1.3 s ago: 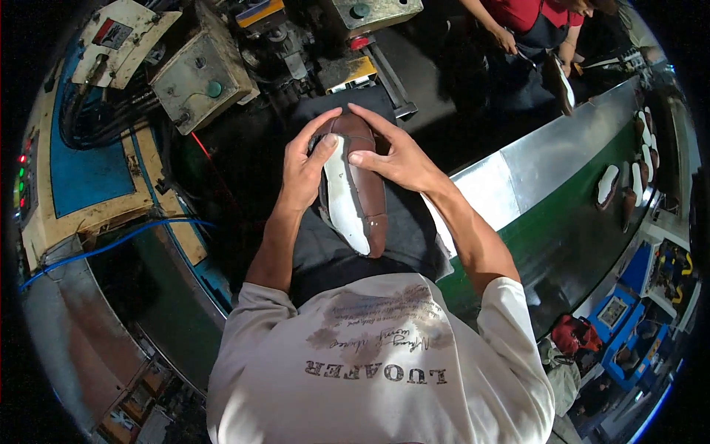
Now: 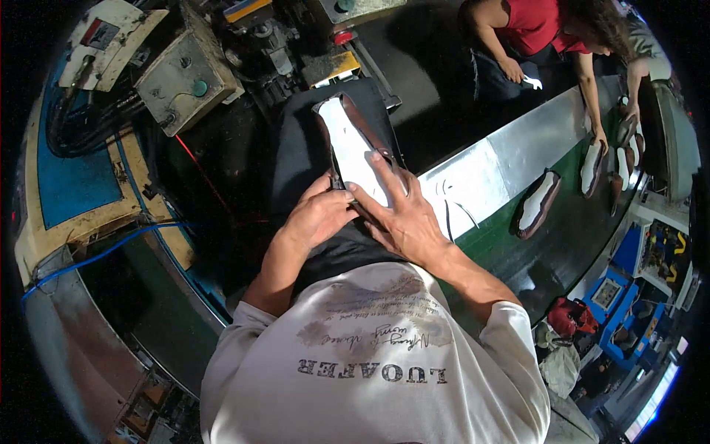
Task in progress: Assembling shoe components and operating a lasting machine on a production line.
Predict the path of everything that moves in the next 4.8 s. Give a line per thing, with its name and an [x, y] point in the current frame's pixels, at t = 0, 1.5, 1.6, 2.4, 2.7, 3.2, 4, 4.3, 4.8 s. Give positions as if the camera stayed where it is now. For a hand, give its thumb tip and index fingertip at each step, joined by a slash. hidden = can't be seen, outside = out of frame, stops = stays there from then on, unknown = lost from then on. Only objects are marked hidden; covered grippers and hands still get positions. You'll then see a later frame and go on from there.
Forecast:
dark brown shoe with white insole: [355, 155] outside outside hidden hidden outside stops
dark brown shoe with white insole: [538, 203] [538, 203] [538, 203] [538, 203] [538, 203] [538, 203] [537, 213] [512, 178] [359, 166]
left hand: [349, 191]/[360, 164] [289, 103]/[282, 97] [289, 103]/[282, 97] [292, 102]/[285, 95] [288, 103]/[282, 96] [287, 98]/[281, 90] [338, 102]/[338, 85] [470, 115]/[475, 89] [329, 107]/[324, 94]
right hand: [376, 222]/[354, 185] [236, 21]/outside [238, 22]/outside outside unknown

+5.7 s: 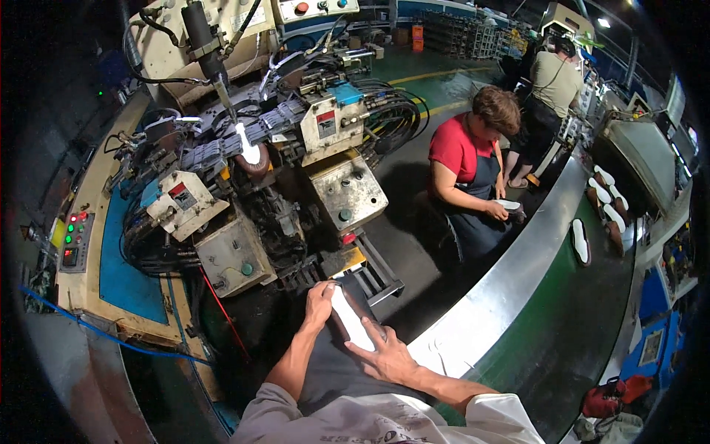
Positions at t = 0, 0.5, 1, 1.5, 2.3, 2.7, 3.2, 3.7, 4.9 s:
dark brown shoe with white insole: [250, 149] [250, 149] [250, 149] [265, 186] [224, 303] [252, 302] [258, 275] [259, 270] [165, 370]
dark brown shoe with white insole: [353, 317] [352, 314] [350, 313] [376, 273] [255, 186] [251, 176] [241, 157] hidden [253, 153]
left hand: [331, 286]/[335, 284] [329, 289]/[331, 284] [321, 288]/[325, 283] [251, 177]/[265, 184] [215, 314]/[241, 299] [247, 311]/[270, 305] [253, 294]/[276, 291] [251, 278]/[265, 275] [188, 367]/[171, 364]
right hand: [369, 368]/[347, 346] [372, 363]/[351, 341] [372, 358]/[351, 338] [391, 326]/[384, 297] [273, 227]/[255, 202] [265, 211]/[250, 187] [245, 169]/[237, 152] [257, 209]/[259, 183] [373, 311]/[369, 310]

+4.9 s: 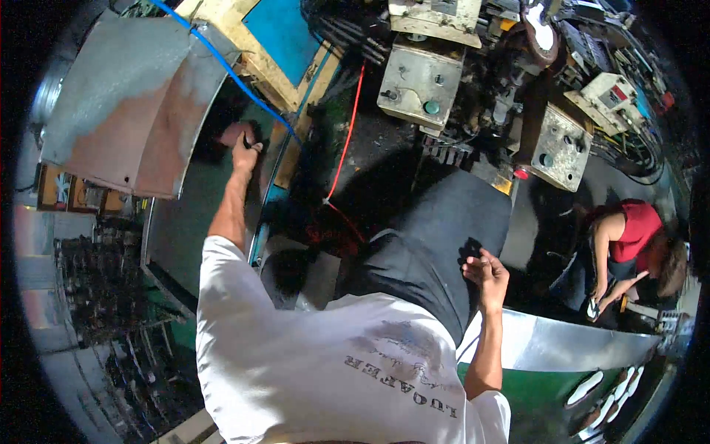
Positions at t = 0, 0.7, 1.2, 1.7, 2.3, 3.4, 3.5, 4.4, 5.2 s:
dark brown shoe with white insole: [585, 388] [585, 388] [585, 388] [585, 388] [574, 392] [525, 306] [505, 293] [485, 295] [488, 278]
left hand: [263, 145]/[248, 132] [476, 292]/[482, 292] [490, 302]/[496, 305] [498, 348]/[519, 340] [499, 349]/[521, 343] [517, 274]/[512, 277] [497, 263]/[504, 250] [501, 255]/[508, 241] [451, 269]/[469, 224]
right hand: [484, 258]/[480, 250] [383, 415]/[379, 416] [434, 419]/[436, 429] [536, 407]/[533, 418] [554, 383]/[548, 391] [521, 318]/[509, 306] [502, 306]/[492, 297] [493, 265]/[515, 253] [460, 288]/[493, 261]

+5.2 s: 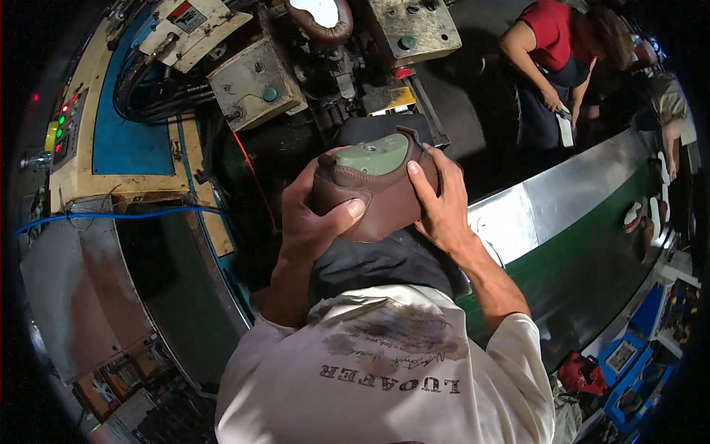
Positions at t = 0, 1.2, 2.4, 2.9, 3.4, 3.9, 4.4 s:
dark brown shoe with white insole: [318, 13] [318, 13] [318, 13] [318, 13] [318, 13] outside [285, 146]
dark brown shoe with white insole: [372, 189] [420, 185] [422, 192] [414, 177] [407, 137] outside outside
left hand: [358, 204]/[349, 150] [402, 157]/[400, 132] [396, 222]/[399, 192] [386, 134]/[379, 120] [351, 108]/[356, 107] outside [263, 153]/[297, 145]
right hand: [412, 207]/[406, 162] [405, 171]/[407, 126] [433, 231]/[436, 197] [423, 246]/[406, 211] [429, 229]/[417, 193] [392, 67]/[377, 21] [318, 43]/[298, 9]

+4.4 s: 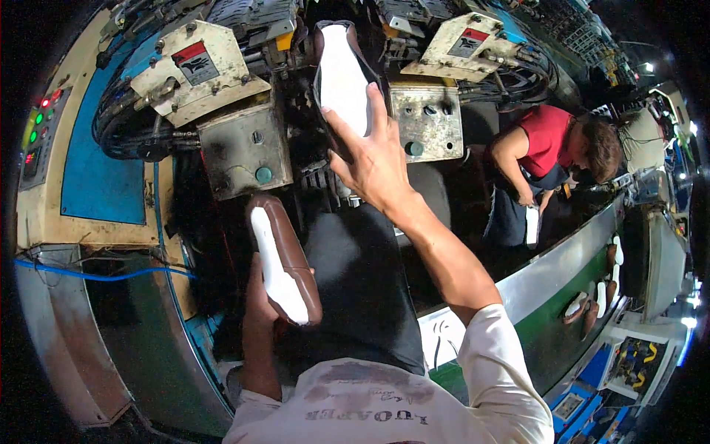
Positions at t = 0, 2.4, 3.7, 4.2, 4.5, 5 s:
dark brown shoe with white insole: [283, 261] [314, 266] [316, 242] [351, 266] [241, 306] hidden
dark brown shoe with white insole: [345, 83] [344, 78] hidden hidden [364, 43] [364, 43]
left hand: [255, 255]/[287, 246] [295, 264]/[306, 257] [293, 236]/[314, 225] [340, 296]/[332, 248] [231, 312]/[235, 299] [206, 262]/[209, 249]
right hand: [339, 157]/[331, 110] [338, 154]/[330, 105] [357, 194]/[371, 147] [372, 282]/[364, 257] [370, 297]/[364, 286] [409, 294]/[404, 284]

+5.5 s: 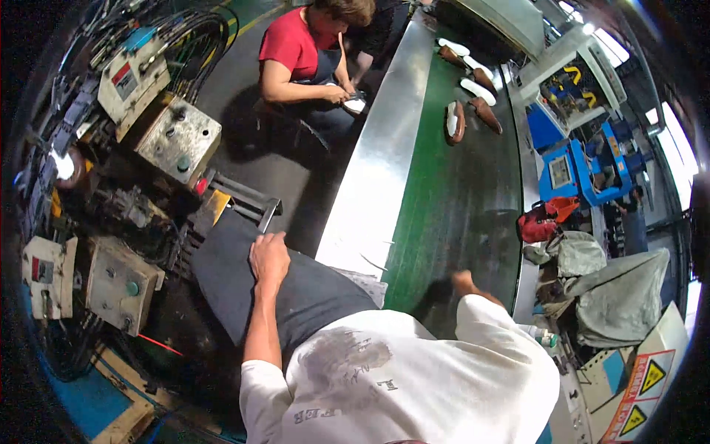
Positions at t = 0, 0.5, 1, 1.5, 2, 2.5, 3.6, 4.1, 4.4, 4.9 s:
tan brown shoe with white insole: [455, 121] [455, 121] [455, 121] [443, 124] [441, 181] [330, 193] [252, 295] [255, 295] [260, 295] [254, 290]
left hand: [267, 244]/[269, 236] [264, 245]/[266, 237] [177, 299]/[177, 290] [163, 412]/[164, 411] [180, 297]/[181, 292] [322, 197]/[302, 184] [220, 260]/[213, 245] [212, 258]/[213, 248] [233, 259]/[226, 243] [244, 262]/[224, 246]
right hand: [433, 274]/[434, 278] [431, 281]/[437, 281] [445, 171]/[453, 174] [434, 146]/[442, 152] [427, 210]/[448, 205] [335, 208]/[332, 200] [230, 250]/[223, 238] [242, 266]/[235, 234] [244, 271]/[238, 241] [264, 274]/[258, 254]

